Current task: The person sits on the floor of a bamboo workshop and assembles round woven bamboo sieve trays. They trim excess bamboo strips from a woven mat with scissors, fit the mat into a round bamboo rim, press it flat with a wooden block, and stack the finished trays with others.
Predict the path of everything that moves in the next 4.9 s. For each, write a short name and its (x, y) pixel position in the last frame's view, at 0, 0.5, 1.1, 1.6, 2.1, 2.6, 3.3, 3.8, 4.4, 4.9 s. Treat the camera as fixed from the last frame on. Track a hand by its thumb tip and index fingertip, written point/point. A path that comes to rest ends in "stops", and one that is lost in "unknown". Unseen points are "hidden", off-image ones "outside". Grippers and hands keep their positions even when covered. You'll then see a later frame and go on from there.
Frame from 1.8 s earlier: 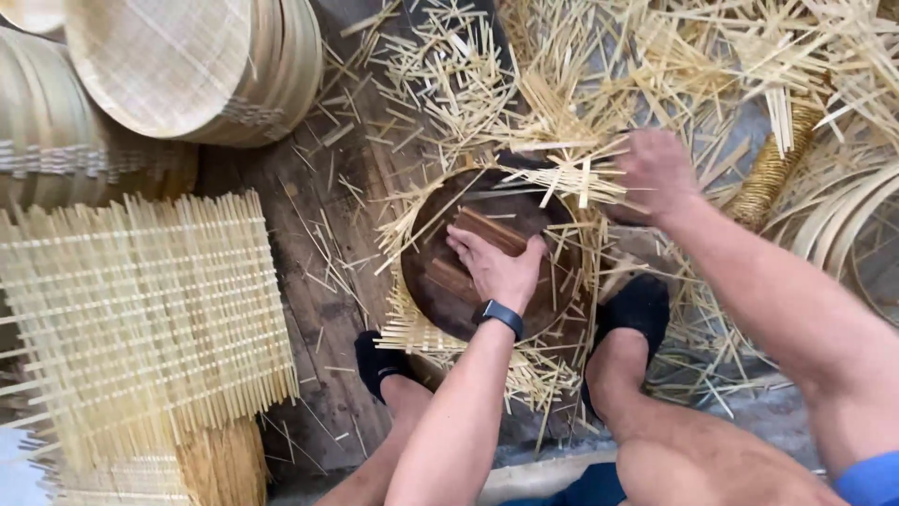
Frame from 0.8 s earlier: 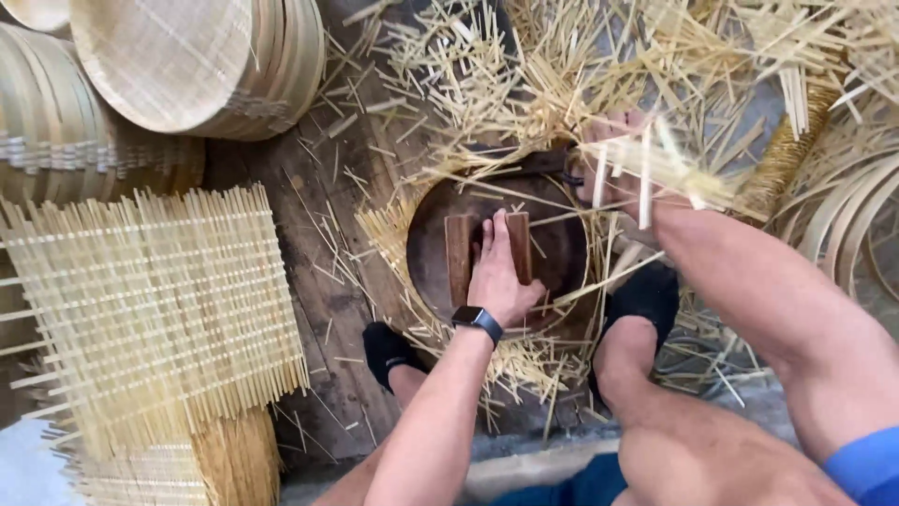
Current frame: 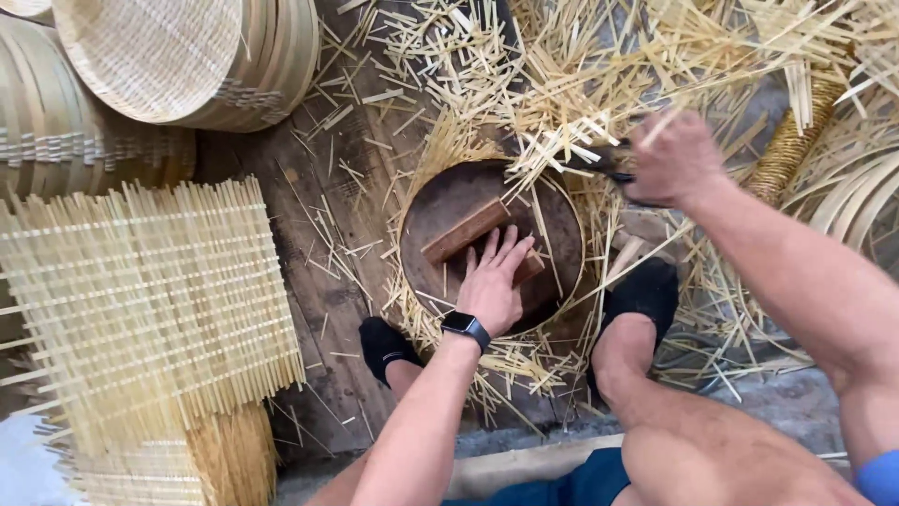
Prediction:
large black scissors: (593, 160) (591, 154) (538, 158) (563, 155) (700, 61) stops
round dark wooden block with two legs: (492, 247) (494, 243) (491, 248) (491, 243) (495, 252) (521, 252) (514, 253) (514, 249) (501, 190) (491, 203)
round woven bamboo tray: (492, 249) (494, 244) (491, 249) (491, 244) (496, 252) (523, 249) (514, 254) (512, 250) (500, 192) (491, 206)
left hand: (510, 291)/(530, 238) (499, 295)/(532, 259) (539, 217)/(452, 224) (546, 254)/(470, 215) (510, 227)/(469, 220) (514, 158)/(499, 161) (427, 238)/(425, 236) (431, 274)/(419, 284) (460, 273)/(465, 277) (449, 274)/(447, 266)
right hand: (624, 172)/(655, 154) (612, 158)/(639, 144) (610, 149)/(617, 146) (593, 171)/(626, 131) (676, 109)/(748, 93) (594, 210)/(599, 204) (657, 176)/(657, 171) (593, 241)/(602, 241) (592, 227)/(596, 232) (586, 214)/(604, 190)

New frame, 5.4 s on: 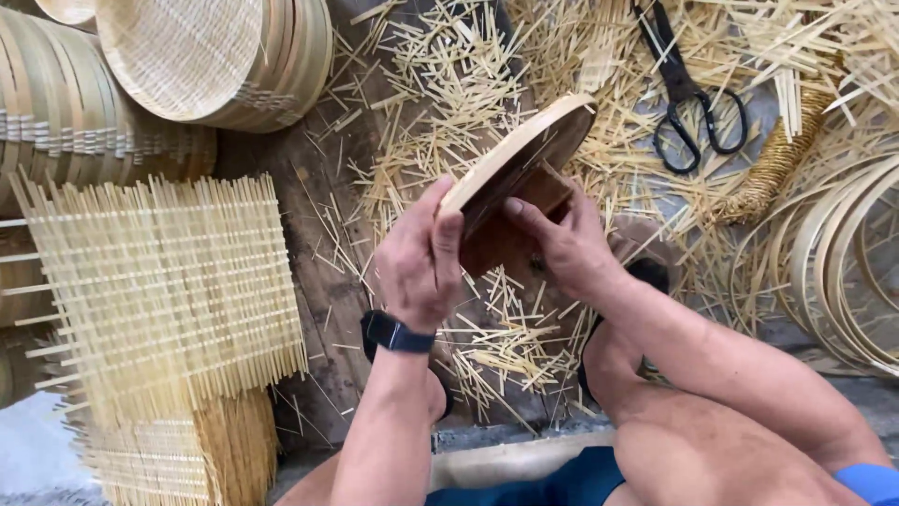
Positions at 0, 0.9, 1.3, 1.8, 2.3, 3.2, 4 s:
round dark wooden block with two legs: (527, 183) (554, 216) (565, 173) (531, 188) (498, 203) (488, 206) (488, 206)
round woven bamboo tray: (508, 157) (406, 196) (492, 230) (506, 211) outside (205, 50) (205, 50)
square woven bamboo mat: (171, 292) (171, 292) (171, 292) (171, 292) (171, 292) (171, 292) (191, 286)
left hand: (454, 221)/(440, 180) (277, 161)/(307, 203) (390, 167)/(385, 213) (581, 292)/(581, 255) (288, 128)/(307, 107) (271, 179)/(206, 150) (214, 362)/(228, 359)
right hand: (510, 210)/(518, 185) (606, 246)/(579, 244) (603, 274)/(590, 270) (605, 272)/(608, 263) (607, 268)/(611, 262) (611, 274)/(616, 266) (597, 256)/(607, 255)

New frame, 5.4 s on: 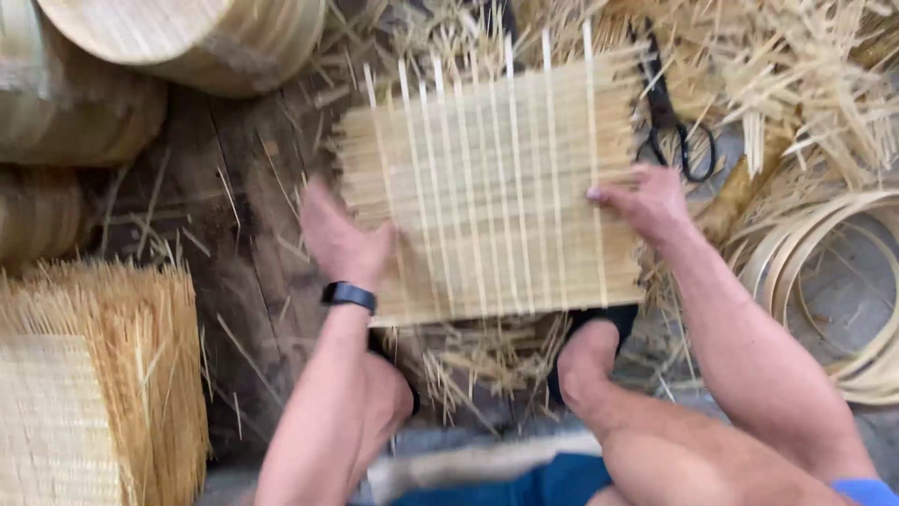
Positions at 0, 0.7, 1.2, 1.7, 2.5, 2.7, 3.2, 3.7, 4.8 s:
square woven bamboo mat: (494, 190) (495, 179) (495, 171) (476, 196) stops
thin round bamboo rim: hidden hidden outside (812, 183) (487, 226) (464, 235) (458, 195) (479, 191) (496, 194)
left hand: (406, 227)/(356, 188) (496, 300)/(510, 223) (494, 298)/(511, 220) (525, 193)/(525, 158) (316, 209)/(337, 225) (307, 210)/(329, 219) (329, 217)/(350, 239) (377, 218)/(370, 208) (403, 228)/(394, 223)
right hand: (590, 194)/(601, 179) (762, 245)/(798, 232) (829, 331)/(838, 330) outside (631, 178)/(602, 141) (610, 183)/(584, 152) (629, 171)/(612, 132) (591, 172)/(589, 140) (596, 170)/(606, 160)

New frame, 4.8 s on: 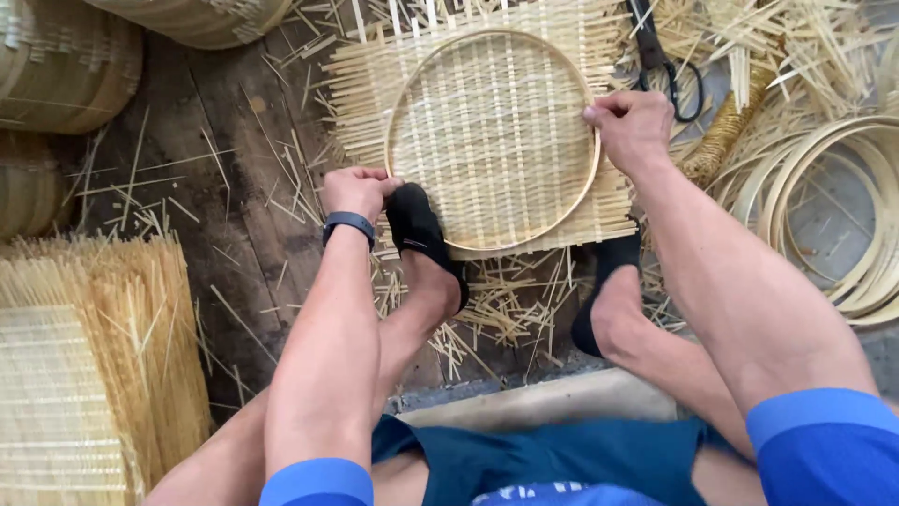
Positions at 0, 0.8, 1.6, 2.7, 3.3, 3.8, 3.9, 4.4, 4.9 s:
round dark wooden block with two legs: hidden hidden hidden hidden hidden hidden hidden (518, 154) (489, 146)
square woven bamboo mat: (485, 134) (485, 134) (505, 118) (482, 90) (483, 112) (483, 112) (488, 133) (530, 111) (495, 98)
thin round bamboo rim: (493, 141) (501, 124) (506, 134) (486, 128) (489, 121) (492, 115) (480, 147) (519, 155) hidden
left hand: (398, 181)/(387, 177) (443, 53)/(431, 29) (481, 4)/(481, 16) (379, 77)/(379, 96) (335, 97)/(354, 111) (369, 119)/(371, 135) (378, 129)/(371, 134) (353, 128)/(366, 126) (454, 137)/(390, 123)
right hand: (590, 114)/(599, 105) (458, 249)/(458, 172) (510, 2)/(508, 2) (387, 55)/(423, 59) (615, 16)/(626, 7) (623, 146)/(628, 143) (583, 143)/(591, 137) (636, 96)/(626, 105) (552, 129)/(563, 82)

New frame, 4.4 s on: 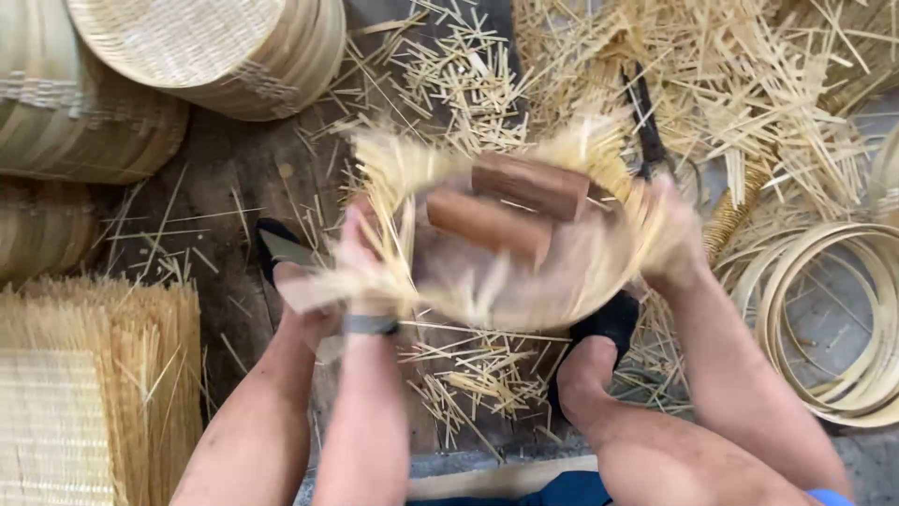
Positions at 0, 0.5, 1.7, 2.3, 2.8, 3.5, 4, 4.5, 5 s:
large black scissors: (650, 141) (650, 141) (650, 141) (650, 141) (638, 141) (579, 219) (570, 187) (577, 190) (584, 184)
round dark wooden block with two legs: (513, 242) (483, 238) (492, 243) (478, 260) (487, 247) (472, 239) (477, 236) (479, 253) (479, 253)
square woven bamboo mat: (508, 239) (471, 238) (499, 237) (491, 259) (505, 234) (476, 236) (487, 229) (491, 243) (497, 243)
thin round bamboo rim: (513, 246) hidden hidden hidden hidden hidden hidden hidden (482, 253)
left hand: (355, 220)/(369, 211) (450, 227)/(389, 214) (514, 277)/(523, 231) (506, 280)/(516, 235) (520, 277)/(471, 202) (522, 249)/(441, 198) (521, 253)/(445, 199) (515, 278)/(463, 200) (500, 302)/(486, 205)
right hand: (628, 191)/(620, 193) (544, 223)/(552, 182) (577, 206)/(565, 206) (548, 221)/(557, 223) (637, 211)/(661, 187) (585, 252)/(630, 248) (600, 213)/(618, 208) (610, 186)/(618, 196) (606, 193)/(625, 193)

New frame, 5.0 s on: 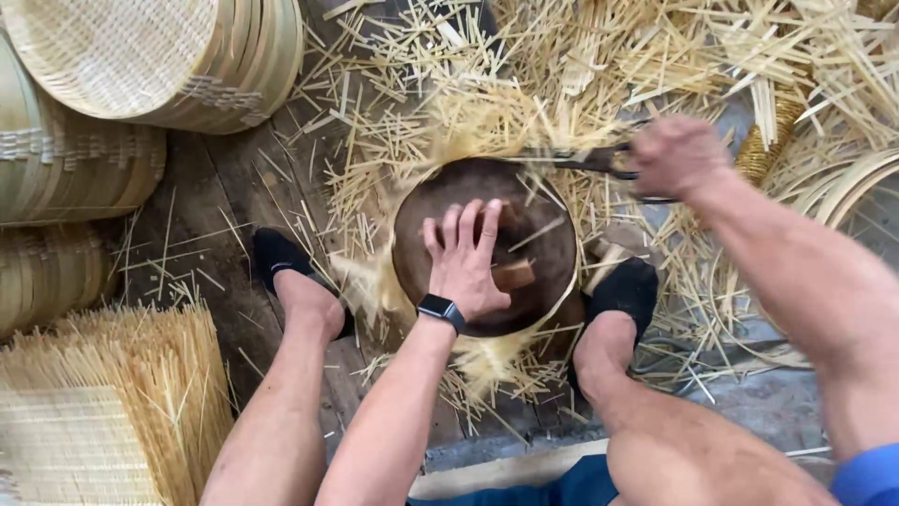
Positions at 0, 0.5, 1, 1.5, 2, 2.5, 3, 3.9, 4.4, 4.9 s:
large black scissors: (593, 160) (577, 164) (579, 167) (585, 172) (585, 166) (584, 168) (581, 158) (563, 163) (561, 169) (544, 170)
left hand: (513, 295)/(485, 197) (530, 275)/(466, 202) (508, 293)/(478, 212) (530, 272)/(472, 205) (519, 294)/(498, 211) (497, 297)/(510, 227) (519, 286)/(497, 240) (520, 301)/(495, 288) (499, 299)/(468, 276) (526, 288)/(468, 215)
right hand: (628, 161)/(650, 158) (621, 159)/(636, 169) (631, 162)/(644, 167) (619, 192)/(620, 164) (634, 191)/(643, 163) (623, 178)/(636, 162) (620, 166)/(641, 160) (611, 164)/(627, 163) (603, 184)/(619, 164) (592, 190)/(593, 167)

